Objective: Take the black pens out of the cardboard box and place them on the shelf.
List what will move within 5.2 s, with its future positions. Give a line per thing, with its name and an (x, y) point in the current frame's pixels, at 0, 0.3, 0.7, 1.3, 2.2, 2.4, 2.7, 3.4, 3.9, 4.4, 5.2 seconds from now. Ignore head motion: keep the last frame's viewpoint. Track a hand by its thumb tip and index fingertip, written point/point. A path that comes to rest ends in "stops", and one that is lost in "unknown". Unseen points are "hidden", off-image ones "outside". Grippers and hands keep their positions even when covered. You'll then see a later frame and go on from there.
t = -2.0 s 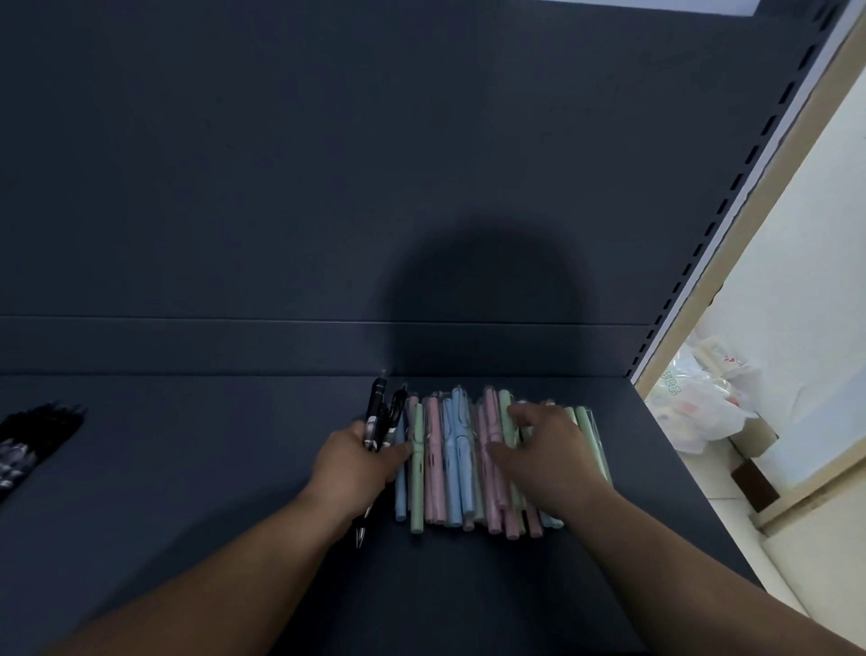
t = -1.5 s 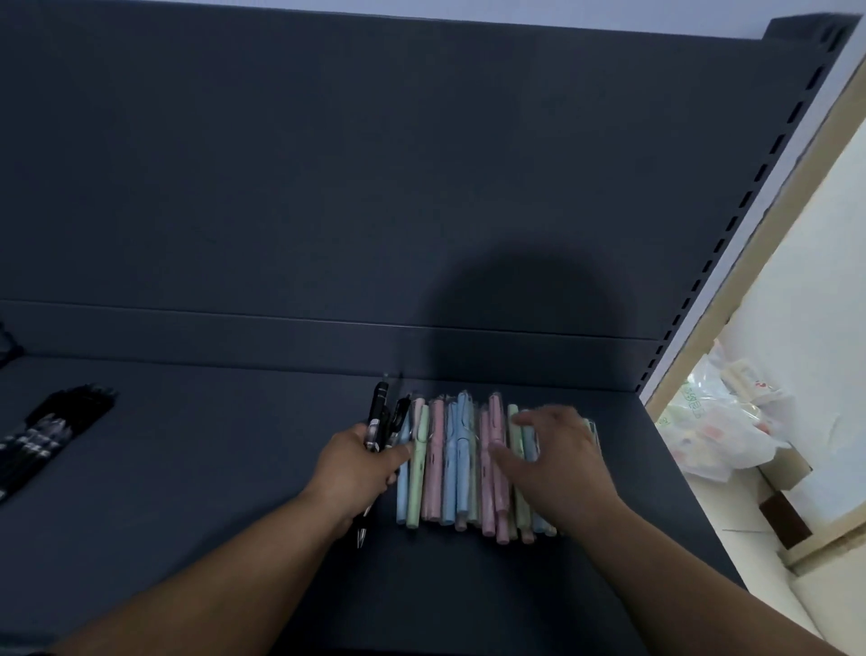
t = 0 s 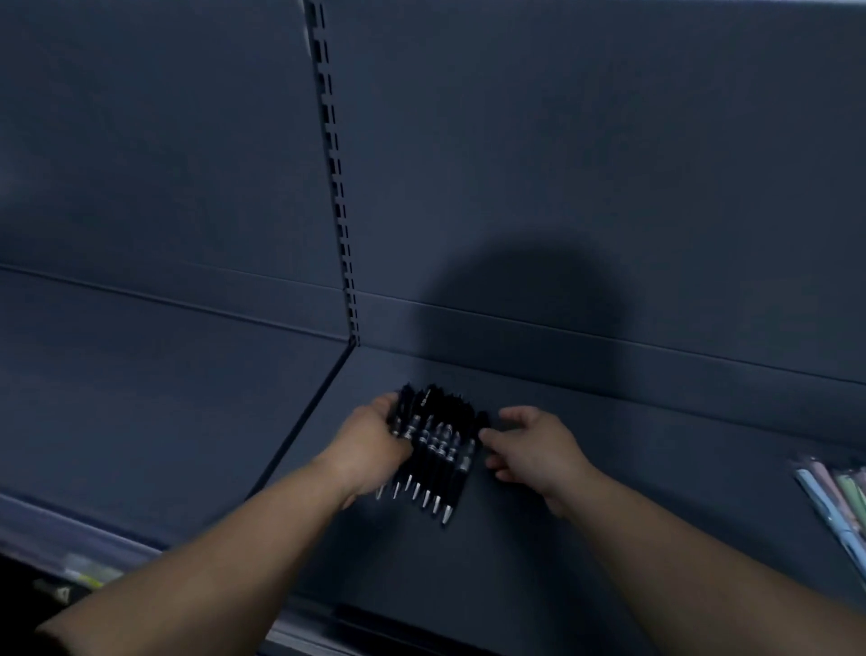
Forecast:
left hand: (403, 445)/(403, 393) (409, 442)/(404, 402) (418, 449)/(418, 415) (265, 620)/(212, 553) unknown
right hand: (479, 431)/(494, 415) (454, 465)/(470, 418) (448, 464)/(463, 420) (448, 530)/(447, 468) outside outside outside outside outside outside outside

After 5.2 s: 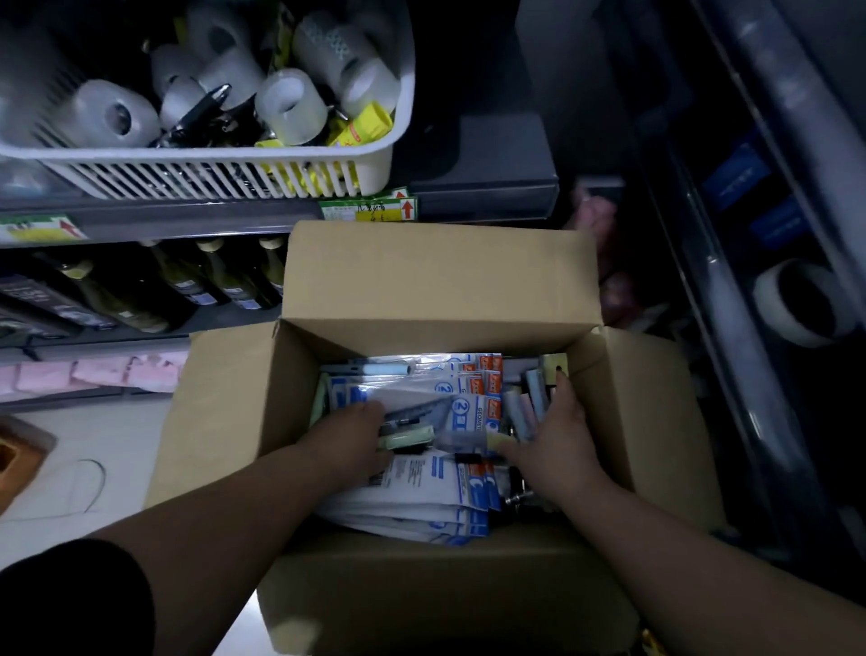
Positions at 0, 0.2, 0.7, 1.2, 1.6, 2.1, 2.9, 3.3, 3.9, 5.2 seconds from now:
bunch of blue and pink pens: (526, 407) (523, 410) (523, 403) (533, 386) (599, 404) outside hidden hidden hidden hidden
pastel green pen: (403, 438) (405, 440) (403, 447) (406, 408) (412, 365) (605, 611) hidden hidden hidden hidden
small bunch of black pens: (409, 418) (408, 420) (405, 423) (402, 393) (403, 361) (593, 647) hidden hidden hidden hidden
left hand: (394, 445)/(384, 421) (396, 446)/(390, 421) (389, 451)/(396, 411) (379, 420)/(381, 395) (414, 388)/(408, 379) outside/(647, 624) unknown
right hand: (494, 440)/(552, 368) (502, 445)/(537, 397) (512, 432)/(534, 407) (514, 411)/(522, 378) (565, 400)/(573, 399) outside unknown

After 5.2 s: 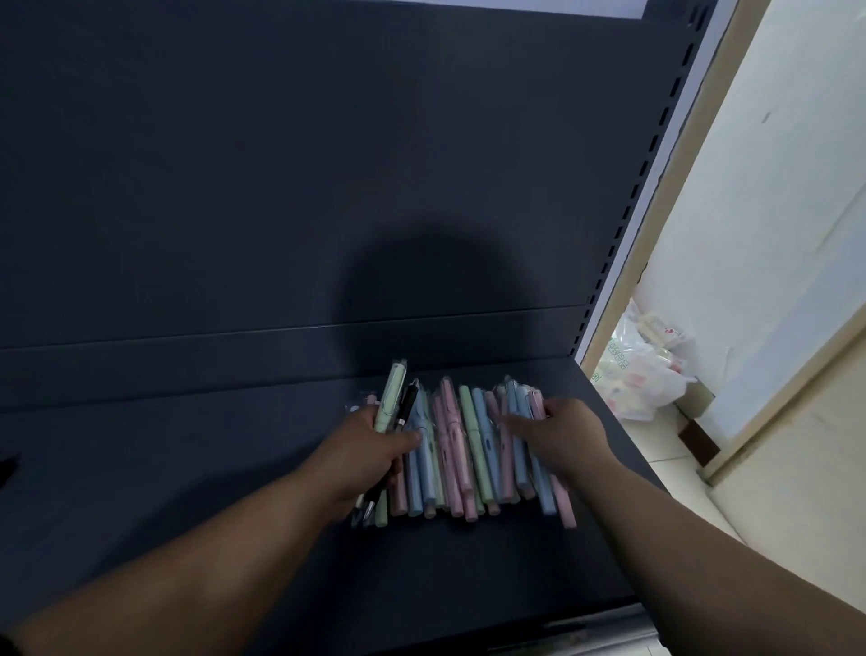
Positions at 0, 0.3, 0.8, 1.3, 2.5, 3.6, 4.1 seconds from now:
pastel green pen: (384, 417) (399, 414) (399, 412) (397, 424) (528, 430) (497, 421) hidden
small bunch of black pens: (392, 444) (407, 443) (407, 446) (405, 459) (419, 460) (363, 474) outside
left hand: (419, 430)/(408, 428) (431, 425)/(422, 422) (432, 422)/(425, 419) (430, 434)/(422, 438) (434, 437)/(440, 432) (383, 444)/(403, 419) outside/(31, 472)
right hand: (509, 412)/(523, 429) (537, 407)/(543, 423) (552, 399)/(549, 392) (563, 426)/(543, 406) (514, 386)/(517, 386) (383, 401)/(380, 422) outside

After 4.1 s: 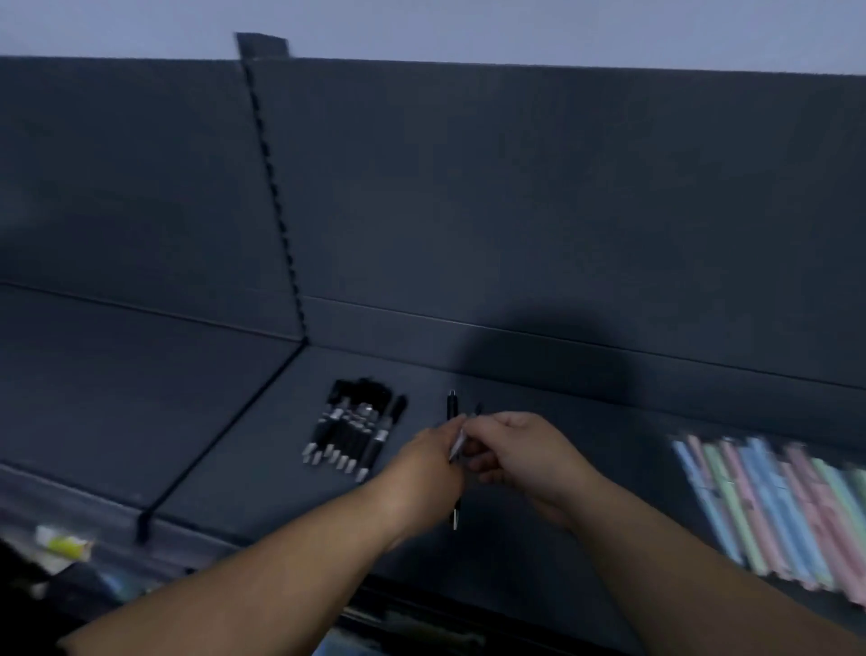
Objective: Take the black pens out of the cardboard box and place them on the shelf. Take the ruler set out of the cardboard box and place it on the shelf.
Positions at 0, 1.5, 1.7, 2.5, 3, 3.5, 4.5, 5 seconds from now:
small bunch of black pens: (456, 453) (475, 432) (470, 432) (485, 443) (495, 451) hidden hidden hidden
left hand: (452, 457)/(474, 411) (389, 437)/(395, 406) (391, 462)/(391, 410) (406, 446)/(401, 408) (119, 554)/(82, 500) unknown
right hand: (461, 429)/(451, 448) (460, 463)/(483, 425) (444, 479)/(473, 425) (478, 432)/(483, 411) (302, 465)/(294, 435) outside outside outside

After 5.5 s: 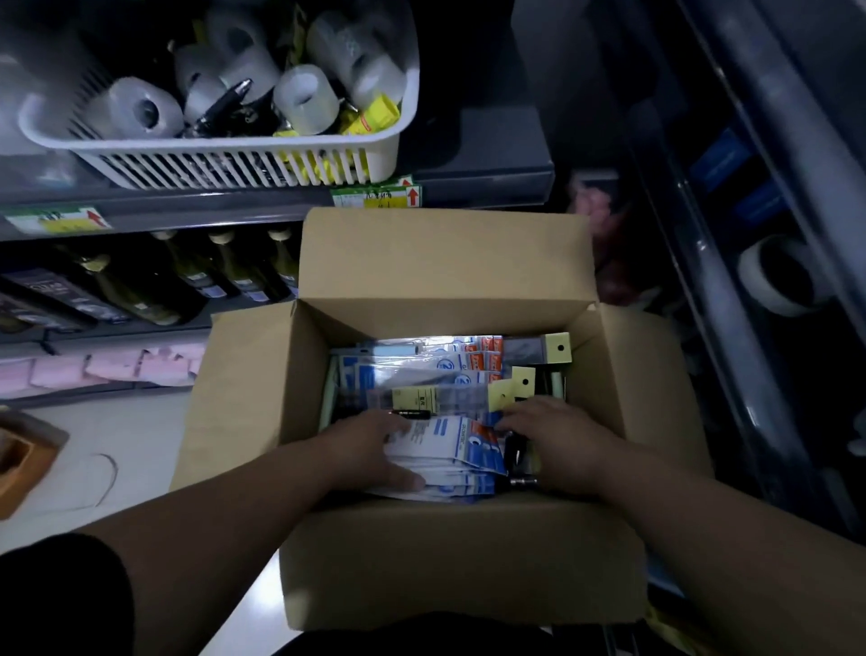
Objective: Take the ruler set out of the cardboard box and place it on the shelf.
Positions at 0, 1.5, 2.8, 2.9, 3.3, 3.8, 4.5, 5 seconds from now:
stack of blue and white ruler set packets: (440, 457) (402, 439) (564, 394) (686, 425) hidden hidden outside hidden
left hand: (424, 483)/(411, 416) (392, 374)/(383, 355) (551, 377)/(561, 341) (641, 387)/(647, 353) outside outside outside outside
right hand: (520, 470)/(491, 419) (460, 447)/(442, 426) (656, 316)/(642, 324) (809, 304)/(741, 322) unknown

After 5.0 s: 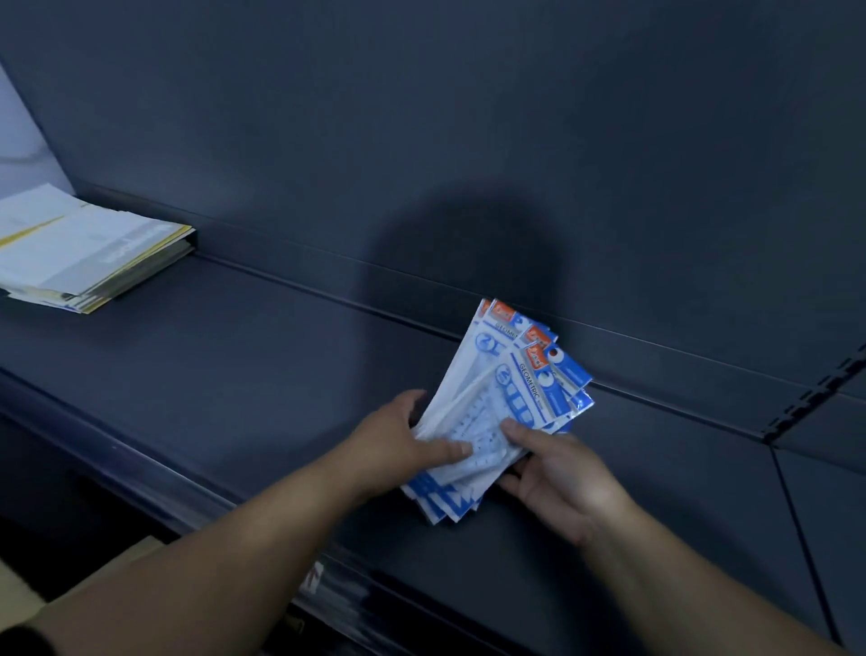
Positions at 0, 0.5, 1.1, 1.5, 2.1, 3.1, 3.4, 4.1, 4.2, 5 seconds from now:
stack of blue and white ruler set packets: (490, 413) (504, 418) (482, 426) (489, 432) (405, 366) (383, 386) (374, 399) (392, 372) (393, 376) (376, 374)
left hand: (472, 445)/(440, 394) (442, 420)/(453, 394) (456, 435)/(418, 371) (438, 463)/(420, 388) (357, 357)/(329, 335) (376, 383)/(378, 341) (375, 417)/(377, 358) (390, 393)/(387, 336) (383, 386)/(363, 321) (374, 390)/(334, 330)
right hand: (494, 426)/(483, 406) (534, 417)/(555, 353) (514, 449)/(533, 417) (525, 451)/(545, 411) (440, 386)/(451, 359) (373, 387)/(400, 342) (377, 381)/(395, 360) (397, 396)/(414, 356) (396, 409)/(417, 366) (397, 408)/(416, 331)

